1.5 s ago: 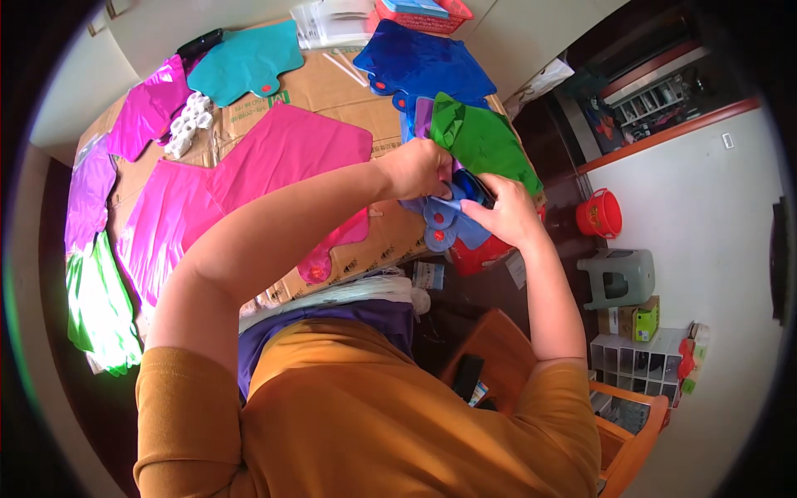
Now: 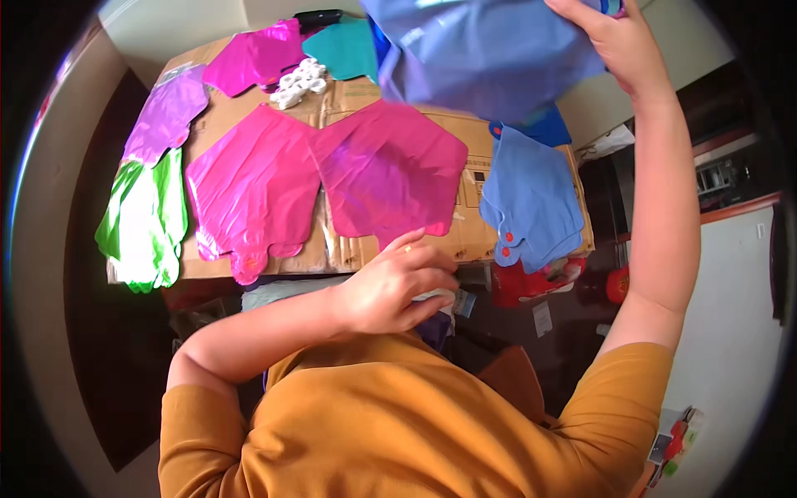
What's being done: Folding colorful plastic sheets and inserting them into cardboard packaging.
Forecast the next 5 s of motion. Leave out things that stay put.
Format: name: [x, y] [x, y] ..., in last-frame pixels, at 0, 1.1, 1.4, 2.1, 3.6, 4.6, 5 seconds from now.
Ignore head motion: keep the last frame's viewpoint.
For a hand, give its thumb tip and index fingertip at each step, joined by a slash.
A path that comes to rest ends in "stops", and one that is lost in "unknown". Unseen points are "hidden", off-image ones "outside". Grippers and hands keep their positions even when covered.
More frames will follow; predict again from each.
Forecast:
stack of colorful foil balloon sheets with green top: [486, 50] [380, 215] [385, 218] [398, 250] [401, 239] [410, 233] [416, 236]
left hand: [441, 303]/[453, 287] [343, 286]/[402, 276] [384, 286]/[398, 285] [387, 321]/[393, 329] [396, 302]/[399, 309] [399, 304]/[403, 311] [401, 301]/[405, 306]
right hand: outside [403, 305]/[397, 269] [402, 325]/[389, 297] [486, 223]/[462, 215] [439, 218]/[386, 185] [420, 193]/[404, 164] [418, 193]/[397, 175]

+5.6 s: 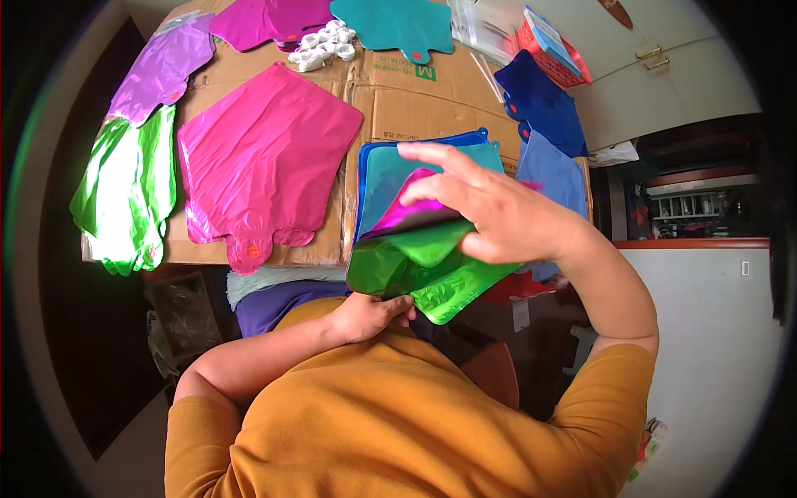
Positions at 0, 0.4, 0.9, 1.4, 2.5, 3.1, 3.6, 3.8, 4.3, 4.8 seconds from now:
stack of colorful foil balloon sheets with green top: [430, 237] [431, 221] [422, 217] [417, 213] [432, 206] [427, 206] [421, 204] stops
left hand: [412, 297]/[415, 304] [413, 299]/[417, 303] [413, 299]/[421, 302] [432, 295]/[438, 294] [425, 280]/[429, 286] [423, 292]/[434, 292] [417, 283]/[427, 285] [426, 285]/[440, 289] [419, 280]/[428, 280] [426, 281]/[429, 287]
right hand: [456, 230]/[416, 200] [507, 165]/[520, 144] [466, 182]/[457, 177] [412, 112]/[431, 119] [437, 112]/[437, 112] [444, 126]/[437, 118] [441, 122]/[435, 114] [442, 117]/[435, 112] [436, 117]/[429, 110] [433, 110]/[435, 119]

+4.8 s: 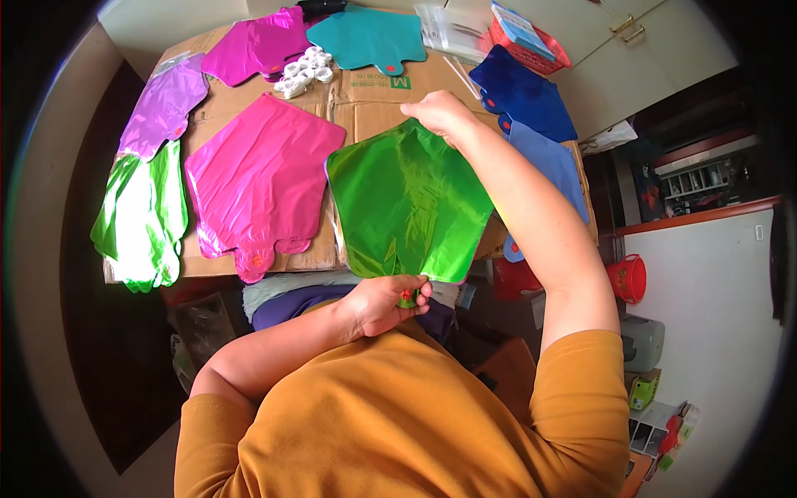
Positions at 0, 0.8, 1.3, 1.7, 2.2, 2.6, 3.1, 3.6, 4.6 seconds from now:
stack of colorful foil balloon sheets with green top: [408, 202] [411, 210] [409, 207] [413, 205] [419, 204] [425, 190] [427, 199] [434, 189] [443, 196]
right hand: [413, 116]/[418, 124] [414, 119]/[417, 126] [405, 121]/[411, 124] [418, 126]/[400, 118] [399, 111]/[375, 94] [390, 235]/[378, 231] [384, 214]/[371, 213] [383, 245]/[383, 240] [418, 219]/[417, 212]

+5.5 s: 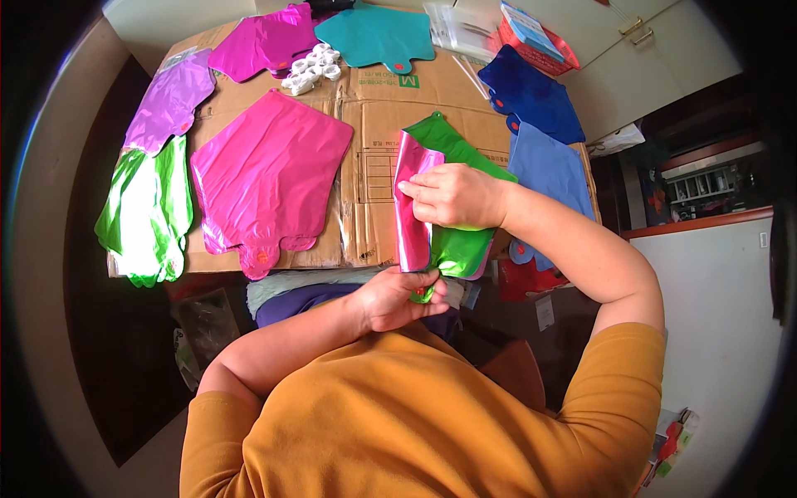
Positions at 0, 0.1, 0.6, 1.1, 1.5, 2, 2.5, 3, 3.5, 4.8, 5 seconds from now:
left hand: [434, 268]/[441, 275] [425, 311]/[433, 318] [401, 215]/[414, 163] [403, 244]/[428, 164] [408, 232]/[419, 149] [408, 242]/[427, 161] [407, 244]/[429, 160] [408, 245]/[437, 161] [408, 245]/[441, 161] [410, 246]/[428, 158] unknown
right hand: [430, 212]/[429, 205] [429, 212]/[427, 206] [434, 217]/[430, 210] [488, 237]/[463, 259] [475, 178]/[468, 176] [478, 218]/[479, 192] [472, 190]/[482, 191] [471, 191]/[485, 196] [471, 191]/[485, 196] [464, 239]/[464, 230] [467, 234]/[464, 227]

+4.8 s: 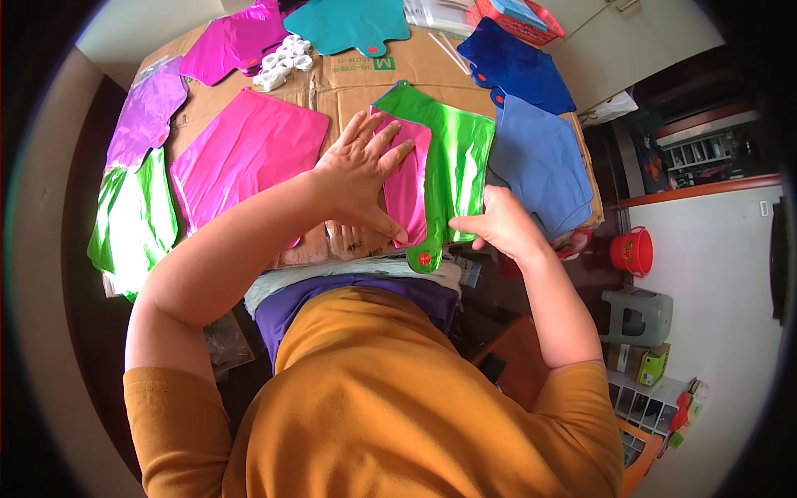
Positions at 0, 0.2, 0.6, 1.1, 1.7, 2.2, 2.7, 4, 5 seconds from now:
stack of colorful foil balloon sheets with green top: [433, 172] [434, 170] [429, 171] [429, 171] [433, 174] [433, 174] [428, 172] [415, 169] [426, 171]
right hand: [454, 221]/[453, 211] [456, 215]/[453, 208] [484, 183]/[473, 171] [437, 225]/[473, 159] [447, 232]/[457, 219] [482, 162]/[475, 164] [467, 151]/[475, 147] [407, 174]/[405, 134] [459, 204]/[470, 185]

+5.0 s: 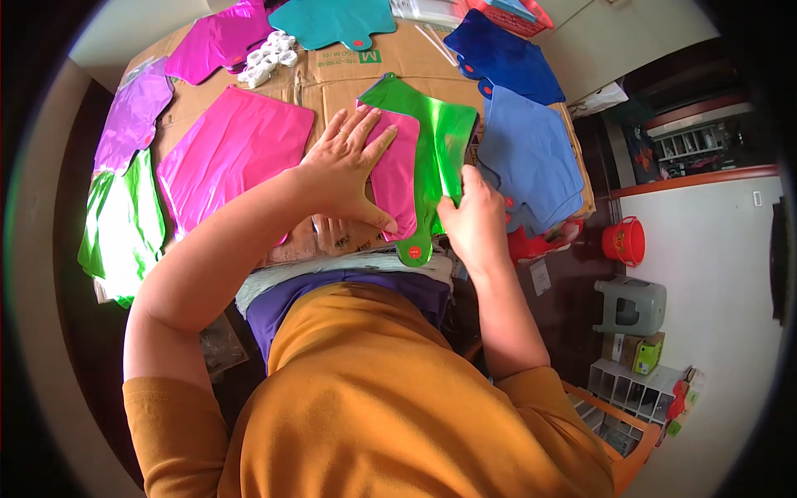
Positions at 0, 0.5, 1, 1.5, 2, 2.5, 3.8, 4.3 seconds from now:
stack of colorful foil balloon sheets with green top: [413, 164] [401, 162] [400, 161] [397, 162] [398, 163] [401, 165] [400, 176] [395, 153]
left hand: [387, 227]/[391, 124] [387, 224]/[385, 109] [382, 220]/[395, 123] [388, 229]/[392, 133] [384, 227]/[392, 130] [382, 226]/[392, 130] [391, 188]/[401, 175] [361, 164]/[337, 118]
right hand: [448, 196]/[458, 177] [405, 188]/[406, 163] [396, 198]/[394, 172] [401, 179]/[394, 166] [406, 222]/[406, 158] [468, 171]/[458, 156] [414, 187]/[405, 177] [393, 169]/[427, 120]

